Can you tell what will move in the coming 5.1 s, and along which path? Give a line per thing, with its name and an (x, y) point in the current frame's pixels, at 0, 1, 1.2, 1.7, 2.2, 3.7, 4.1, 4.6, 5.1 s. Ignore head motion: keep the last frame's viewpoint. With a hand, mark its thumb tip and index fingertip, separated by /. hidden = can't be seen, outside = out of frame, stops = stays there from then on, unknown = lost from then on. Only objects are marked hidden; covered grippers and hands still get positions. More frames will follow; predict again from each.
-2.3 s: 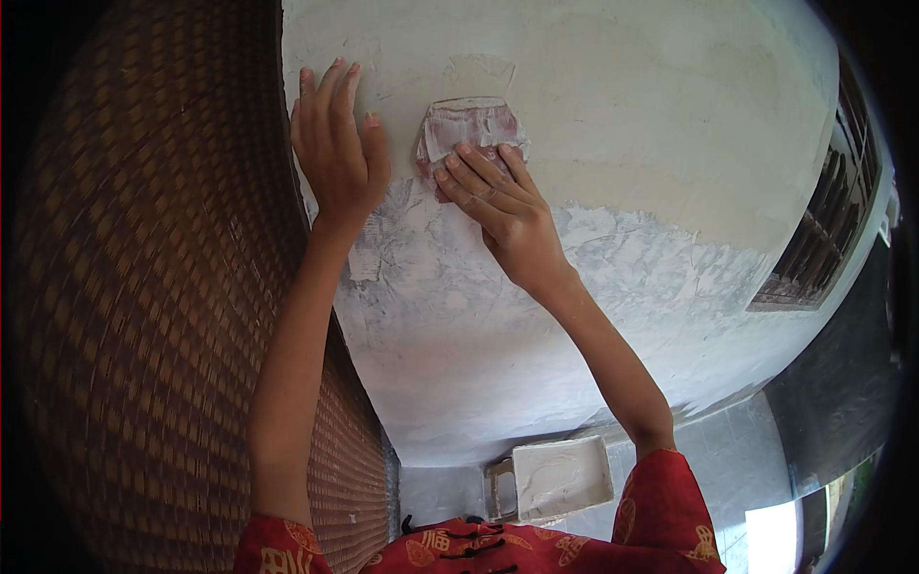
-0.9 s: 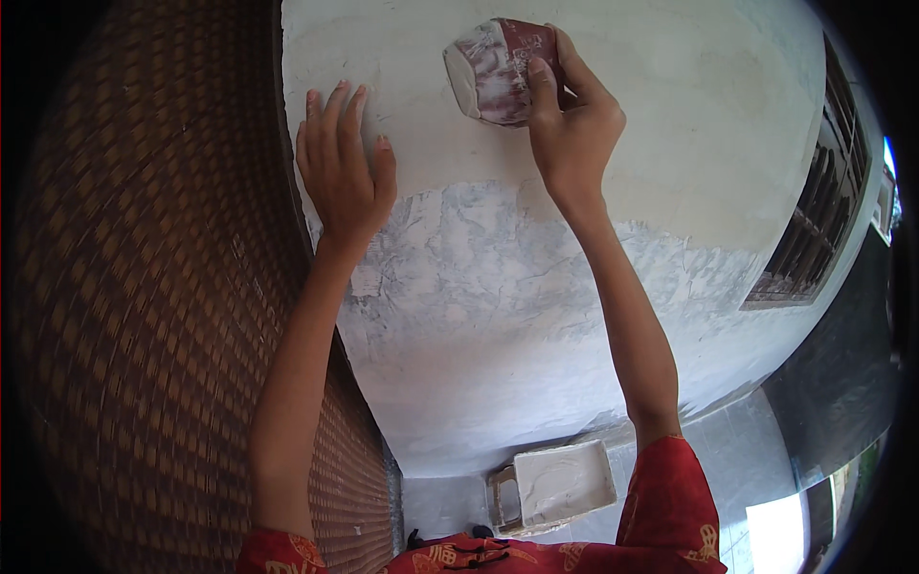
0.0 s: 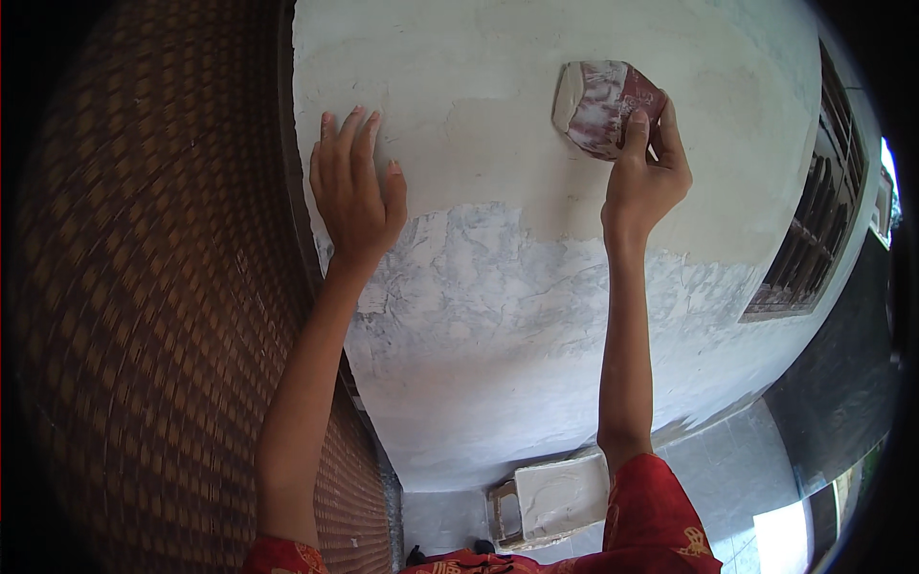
dark red plaster-smeared scraper: (609, 109) (489, 77) (594, 79) (514, 102) (482, 115) (590, 112) (572, 123) (602, 121) (624, 113)
right hand: (624, 111)/(639, 91) (531, 67)/(550, 41) (610, 75)/(629, 56) (565, 94)/(574, 67) (532, 108)/(547, 80) (614, 114)/(627, 93) (605, 125)/(620, 105) (623, 124)/(636, 104) (644, 115)/(657, 100)

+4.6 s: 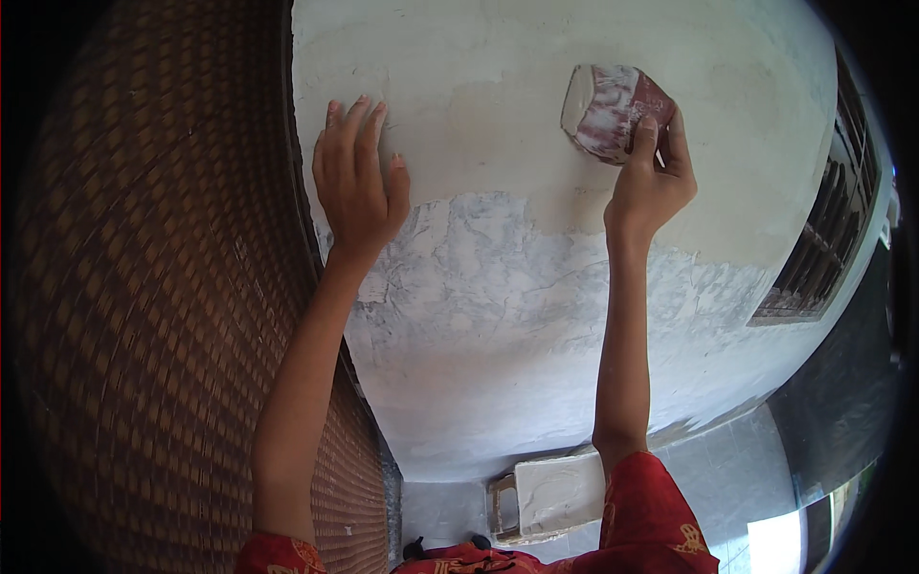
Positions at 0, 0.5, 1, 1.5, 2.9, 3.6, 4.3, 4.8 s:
dark red plaster-smeared scraper: (616, 113) (639, 106) (650, 121) (668, 119) (625, 119) (509, 112) (631, 127) (630, 118)
right hand: (637, 116)/(651, 97) (659, 109)/(674, 93) (669, 125)/(681, 108) (684, 124)/(693, 106) (647, 119)/(661, 104) (558, 109)/(576, 88) (652, 126)/(662, 110) (652, 120)/(665, 105)

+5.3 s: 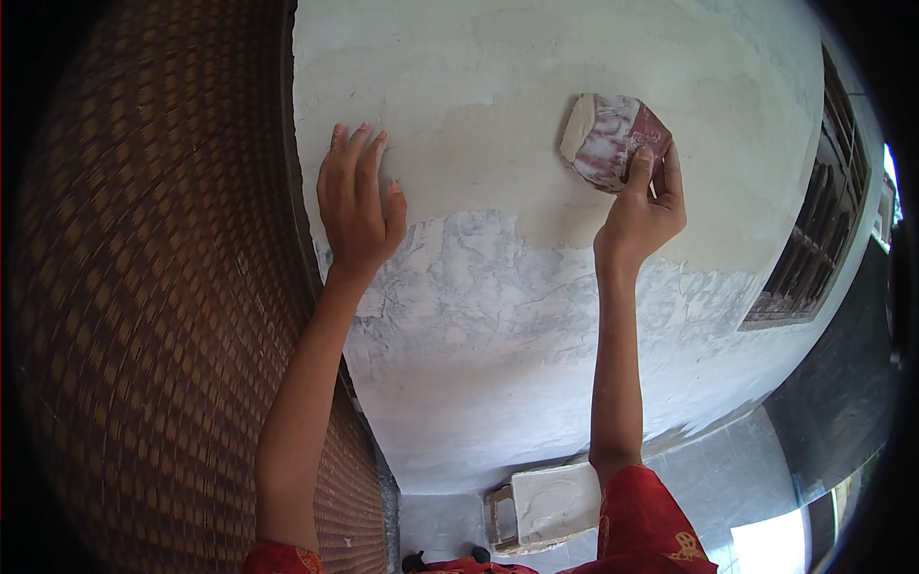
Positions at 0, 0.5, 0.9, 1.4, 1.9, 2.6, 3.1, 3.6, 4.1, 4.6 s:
dark red plaster-smeared scraper: (615, 142) (617, 129) (595, 133) (634, 193) (723, 335) (726, 430) (680, 467) (626, 491) (570, 518) (549, 528)
left hand: (387, 179)/(376, 135) (387, 179)/(380, 134) (383, 179)/(379, 132) (414, 206)/(404, 153) (496, 322)/(495, 261) (604, 467)/(602, 432) (577, 497)/(566, 473) (566, 517)/(548, 504) (531, 538)/(510, 537) (523, 541)/(515, 543)
right hand: (631, 145)/(644, 128) (638, 133)/(650, 116) (622, 136)/(635, 120) (674, 202)/(683, 182) (749, 348)/(754, 325) (744, 432)/(745, 417) (696, 467)/(698, 456) (636, 489)/(633, 483) (577, 514)/(572, 509) (557, 525)/(550, 522)

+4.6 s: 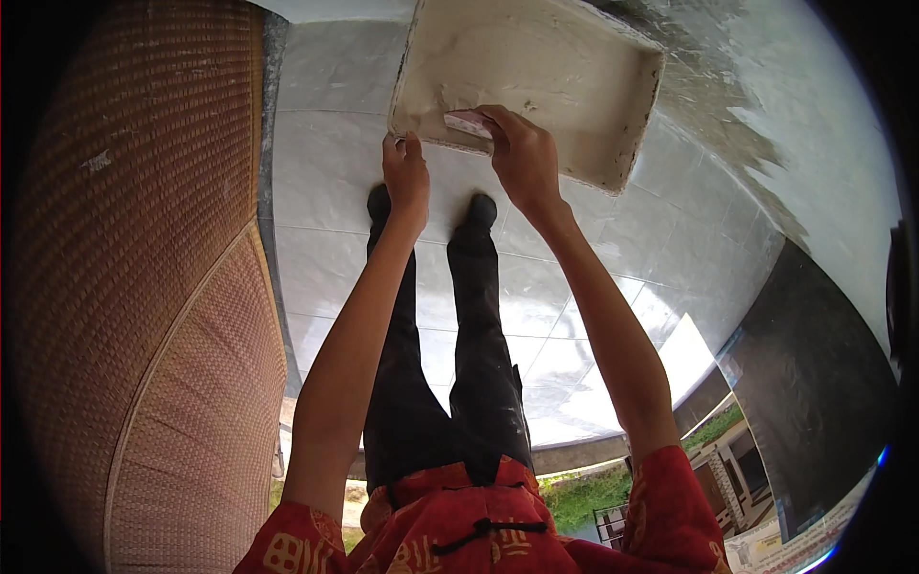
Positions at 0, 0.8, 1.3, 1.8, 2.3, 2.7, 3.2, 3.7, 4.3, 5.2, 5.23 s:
dark red plaster-smeared scraper: (471, 123) (463, 127) (477, 127) outside hidden hidden hidden hidden hidden hidden hidden
left hand: (411, 129)/(405, 129) (411, 132)/(405, 130) (402, 135)/(386, 129) outside unknown

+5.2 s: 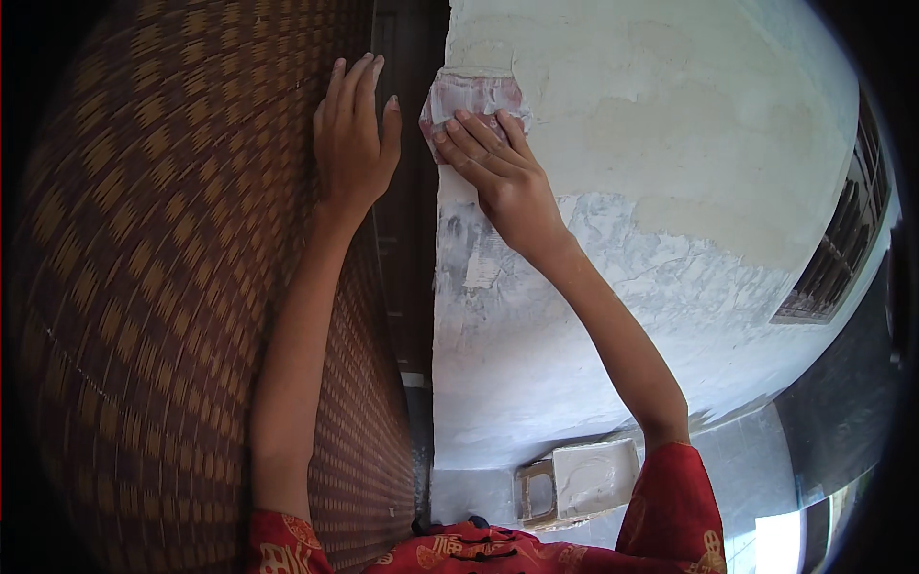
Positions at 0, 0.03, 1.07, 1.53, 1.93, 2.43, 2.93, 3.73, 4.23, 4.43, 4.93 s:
dark red plaster-smeared scraper: (474, 115) (473, 122) (528, 49) (500, 53) (534, 60) (575, 53) (496, 51) (499, 67) (506, 66) (624, 64) (626, 45)
right hand: (474, 168)/(437, 134) (475, 176)/(437, 142) (561, 38)/(584, 13) (542, 45)/(565, 16) (564, 53)/(589, 29) (591, 51)/(613, 35) (546, 43)/(565, 19) (542, 60)/(565, 33) (556, 62)/(571, 37) (646, 68)/(656, 51) (642, 49)/(658, 35)

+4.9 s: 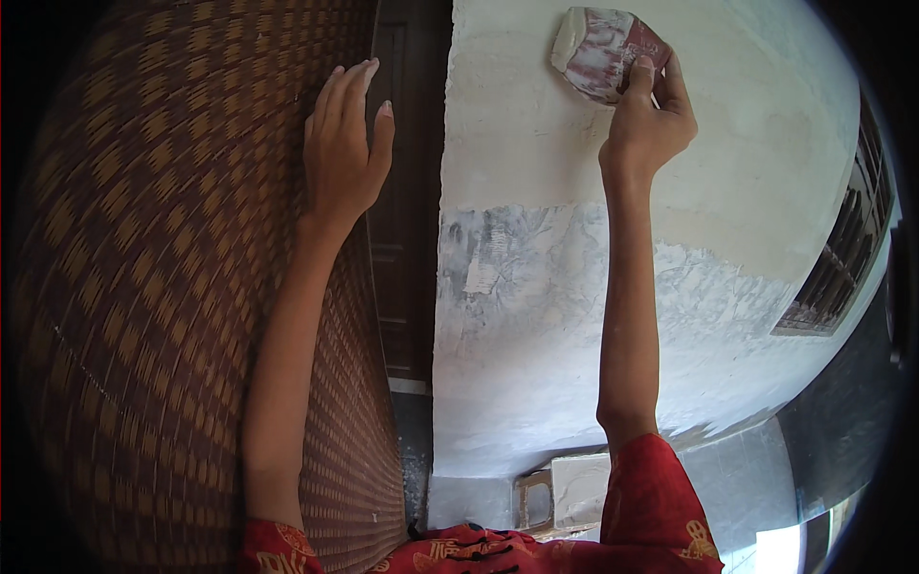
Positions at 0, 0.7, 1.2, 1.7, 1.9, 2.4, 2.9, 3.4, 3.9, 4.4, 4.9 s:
dark red plaster-smeared scraper: (610, 55) (601, 87) (665, 177) (740, 315) (744, 347) (710, 412) (644, 468) (599, 499) (583, 494) (583, 510) (579, 520)
left hand: (382, 107)/(373, 65) (414, 118)/(402, 74) (499, 192)/(487, 135) (650, 338)/(646, 291) (664, 369)/(663, 331) (630, 445)/(624, 423) (585, 505)/(570, 495) (554, 525)/(537, 526) stops
right hand: (625, 57)/(642, 43) (635, 91)/(649, 79) (701, 187)/(710, 169) (763, 319)/(761, 301) (764, 347)/(763, 331) (725, 410)/(724, 401) (653, 463)/(654, 456) (605, 497)/(601, 491) (593, 496)/(586, 492) (592, 511)/(585, 507) (589, 519)/(581, 516)

